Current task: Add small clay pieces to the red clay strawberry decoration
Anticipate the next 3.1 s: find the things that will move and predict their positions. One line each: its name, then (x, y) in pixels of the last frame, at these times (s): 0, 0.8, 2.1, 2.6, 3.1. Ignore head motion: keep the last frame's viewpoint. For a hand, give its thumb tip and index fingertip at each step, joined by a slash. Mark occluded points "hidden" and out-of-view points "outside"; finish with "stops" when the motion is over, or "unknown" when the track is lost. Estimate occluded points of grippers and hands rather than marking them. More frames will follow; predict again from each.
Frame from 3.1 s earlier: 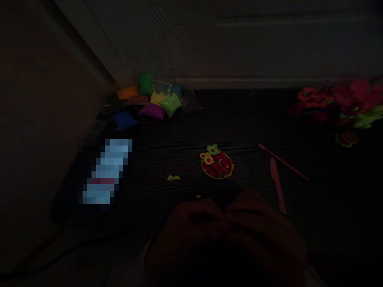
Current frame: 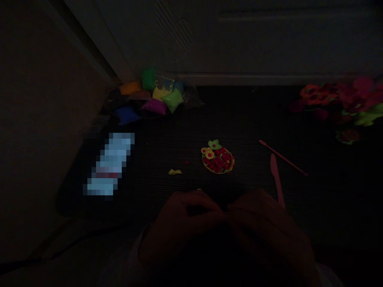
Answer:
tiny yellowish clay piece: (226, 213) hidden (186, 197) stops
left hand: (224, 217)/(226, 221) (206, 206)/(205, 210) (187, 196)/(184, 201) stops
right hand: (233, 226)/(225, 220) (239, 212)/(231, 214) (294, 205)/(291, 220) (297, 211)/(292, 221) (300, 201)/(293, 217)

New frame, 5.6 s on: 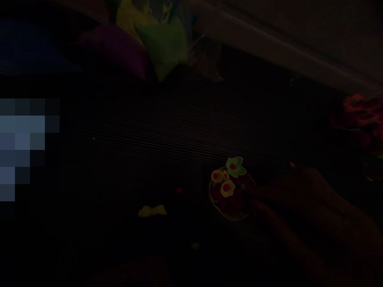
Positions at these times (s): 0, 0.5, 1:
right hand: (261, 206)/(249, 191) (290, 245)/(270, 238) unknown

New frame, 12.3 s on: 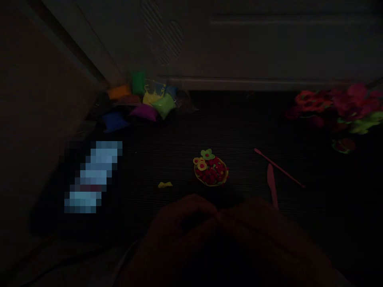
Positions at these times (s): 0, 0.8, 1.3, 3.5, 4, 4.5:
left hand: (220, 221)/(224, 223) (194, 193)/(193, 201) (194, 202)/(193, 208) unknown
right hand: (242, 246)/(217, 224) (246, 179)/(237, 178) unknown

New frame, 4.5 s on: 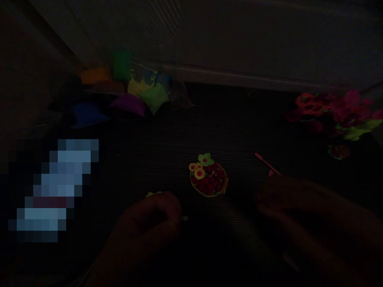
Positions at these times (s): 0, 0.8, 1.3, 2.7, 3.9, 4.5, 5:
left hand: (175, 225)/(170, 232) (162, 228)/(163, 233) (158, 232)/(164, 234) (219, 250)/(230, 261) (216, 241)/(229, 224) unknown
right hand: (270, 213)/(259, 211) (258, 187)/(242, 178) (253, 185)/(243, 188) (231, 261)/(212, 252) (239, 257)/(216, 254) (252, 180)/(243, 189) (236, 160)/(231, 165)

